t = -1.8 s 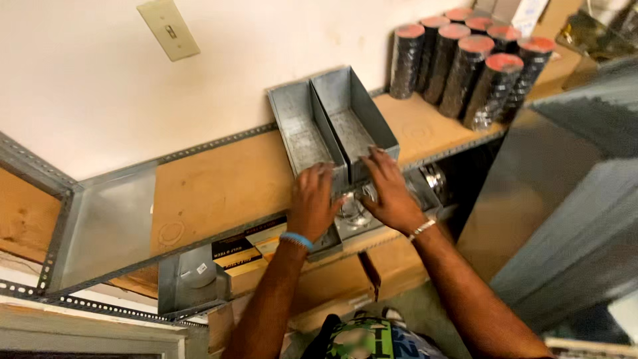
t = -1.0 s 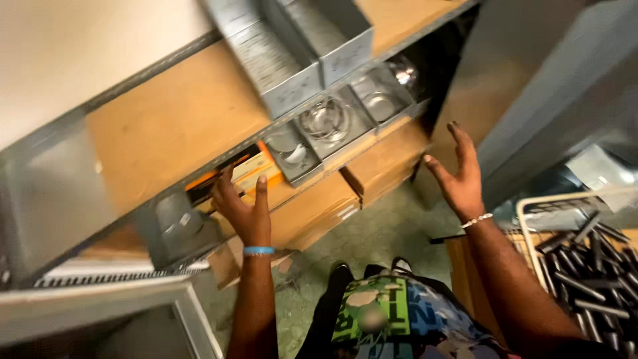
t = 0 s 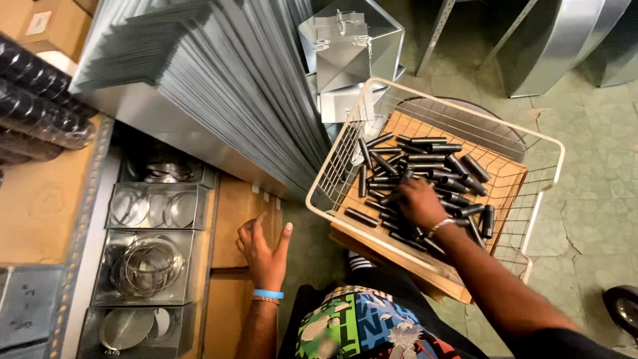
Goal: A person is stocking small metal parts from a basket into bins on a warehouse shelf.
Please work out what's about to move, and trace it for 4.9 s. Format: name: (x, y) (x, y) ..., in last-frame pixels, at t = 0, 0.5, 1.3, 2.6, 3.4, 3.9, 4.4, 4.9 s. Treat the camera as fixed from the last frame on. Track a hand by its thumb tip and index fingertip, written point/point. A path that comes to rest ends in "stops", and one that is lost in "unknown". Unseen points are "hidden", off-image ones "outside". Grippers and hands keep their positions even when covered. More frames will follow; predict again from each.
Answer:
short black metal pipe nipple: hidden hidden (204, 232) outside outside stops
left hand: (291, 227)/(264, 214) (278, 226)/(258, 218) outside outside (162, 318)/(178, 298) (275, 259)/(283, 246) (294, 271)/(299, 260) (195, 340)/(200, 326)
right hand: (399, 205)/(397, 190) (388, 197)/(389, 184) (197, 244)/(194, 228) outside (336, 214)/(336, 200) (422, 206)/(426, 199) (404, 201)/(401, 194) (354, 185)/(348, 183)

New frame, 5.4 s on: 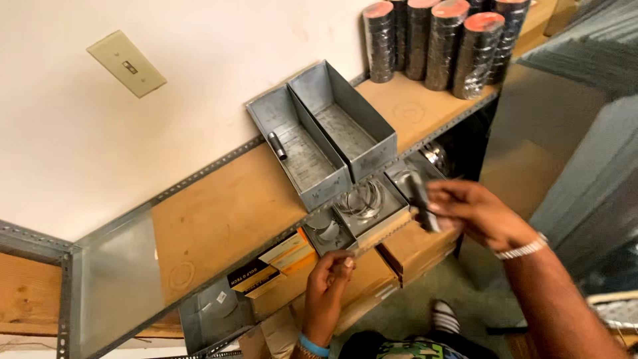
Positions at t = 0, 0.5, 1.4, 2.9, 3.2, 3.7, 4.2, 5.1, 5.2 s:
short black metal pipe nipple: (422, 202) (284, 152) (287, 142) stops
short black metal pipe nipple: hidden hidden hidden outside outside outside (494, 202) (358, 157) (346, 154)
left hand: (349, 262)/(355, 257) (309, 248)/(316, 247) (311, 261)/(318, 257) (602, 330)/(600, 325) (579, 321)/(578, 316) (510, 285)/(514, 282) (393, 257)/(397, 254) (305, 264)/(310, 261) (306, 264)/(310, 260)
right hand: (433, 210)/(418, 194) (278, 150)/(284, 146) (279, 130)/(273, 121) outside outside outside (500, 192)/(504, 174) (284, 138)/(286, 139) (283, 136)/(287, 138)

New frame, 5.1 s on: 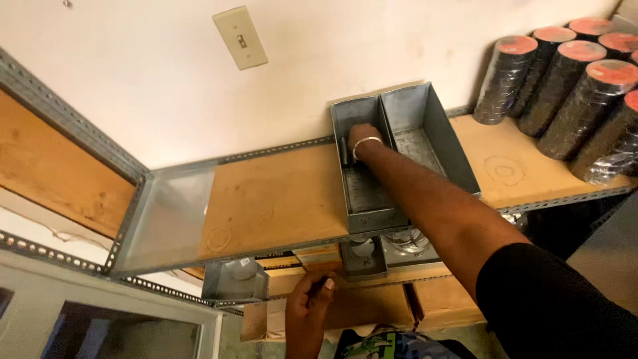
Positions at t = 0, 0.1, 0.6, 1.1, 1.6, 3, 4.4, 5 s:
short black metal pipe nipple: (428, 190) (417, 181) (373, 142) stops
short black metal pipe nipple: hidden hidden hidden hidden hidden outside hidden (385, 138)
left hand: (329, 279)/(336, 277) (330, 280)/(336, 277) (349, 279)/(353, 273) (430, 333)/(435, 334) outside outside (331, 265)/(331, 261) (423, 298)/(426, 296)
right hand: (356, 140)/(358, 142) (357, 138)/(359, 141) (363, 129)/(365, 129) outside/(604, 351) outside outside (354, 141)/(355, 143) (585, 255)/(585, 236)

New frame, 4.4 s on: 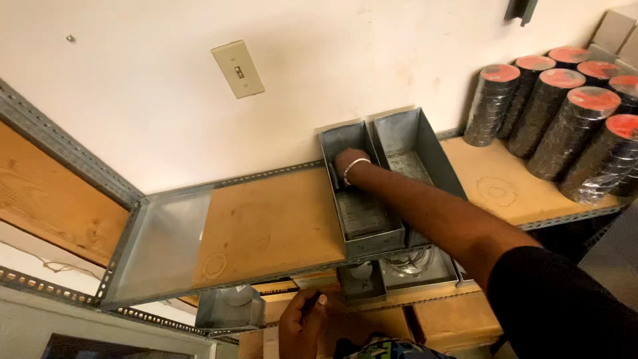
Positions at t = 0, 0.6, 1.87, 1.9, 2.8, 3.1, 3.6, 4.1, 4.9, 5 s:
short black metal pipe nipple: hidden hidden hidden hidden (622, 308) (443, 173) (388, 168) (391, 165) (397, 159) (397, 159)
left hand: (322, 298)/(323, 292) (415, 332)/(419, 330) outside outside (429, 311)/(435, 307) (375, 276)/(381, 274) (333, 281)/(342, 278) (345, 277)/(356, 279) outside outside
right hand: (344, 167)/(345, 169) (571, 287)/(569, 268) outside outside (603, 309)/(603, 293) (440, 180)/(443, 169) (384, 154)/(387, 158) (433, 142)/(430, 139) outside outside

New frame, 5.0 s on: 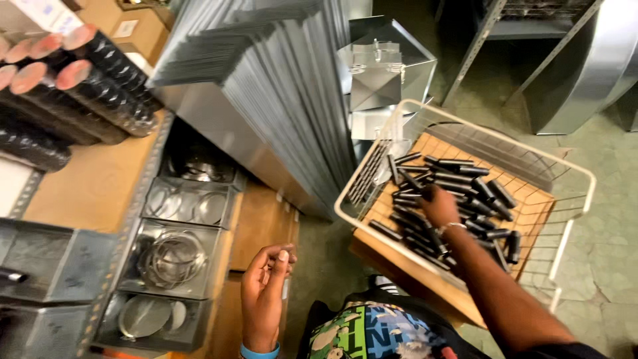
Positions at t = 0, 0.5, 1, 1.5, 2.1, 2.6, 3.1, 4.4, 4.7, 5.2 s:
short black metal pipe nipple: hidden hidden (405, 156) (282, 140) (25, 253) (12, 254) outside stops
short black metal pipe nipple: hidden hidden hidden hidden hidden hidden hidden hidden (351, 171) (161, 195)
left hand: (283, 254)/(293, 250) (309, 258)/(313, 252) (229, 298)/(242, 291) (146, 336)/(161, 323) outside outside (144, 341)/(158, 327) (279, 288)/(284, 280) (222, 308)/(228, 298) (139, 355)/(154, 341)
right hand: (416, 198)/(420, 191) (388, 170)/(397, 161) (396, 160)/(407, 150) (284, 142)/(289, 131) (5, 256)/(13, 245) (58, 233)/(63, 230) (171, 190)/(166, 184) (400, 182)/(400, 179) (362, 178)/(359, 179) (176, 207)/(176, 205)

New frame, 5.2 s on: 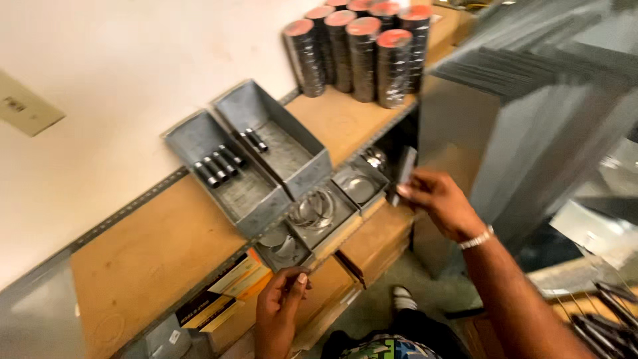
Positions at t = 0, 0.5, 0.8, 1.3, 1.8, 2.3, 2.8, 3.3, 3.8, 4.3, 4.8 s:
short black metal pipe nipple: (403, 177) (331, 156) (299, 147) (257, 135) stops
short black metal pipe nipple: hidden hidden hidden hidden hidden (589, 358) (584, 354) outside (472, 231) (229, 169) hidden
left hand: (302, 277)/(310, 274) (258, 263)/(267, 259) (247, 276)/(256, 272) (284, 260)/(296, 261) (385, 270)/(392, 271) (481, 331)/(484, 328) (503, 348)/(505, 345) (454, 298)/(460, 297) (332, 267)/(340, 265) (252, 265)/(263, 262) (227, 292)/(235, 284)
right hand: (397, 191)/(395, 189) (252, 131)/(255, 132) (252, 135)/(256, 138) (313, 141)/(311, 131) (581, 316)/(589, 307) outside outside outside (472, 240)/(467, 223) (222, 174)/(237, 164) (201, 167)/(208, 167)

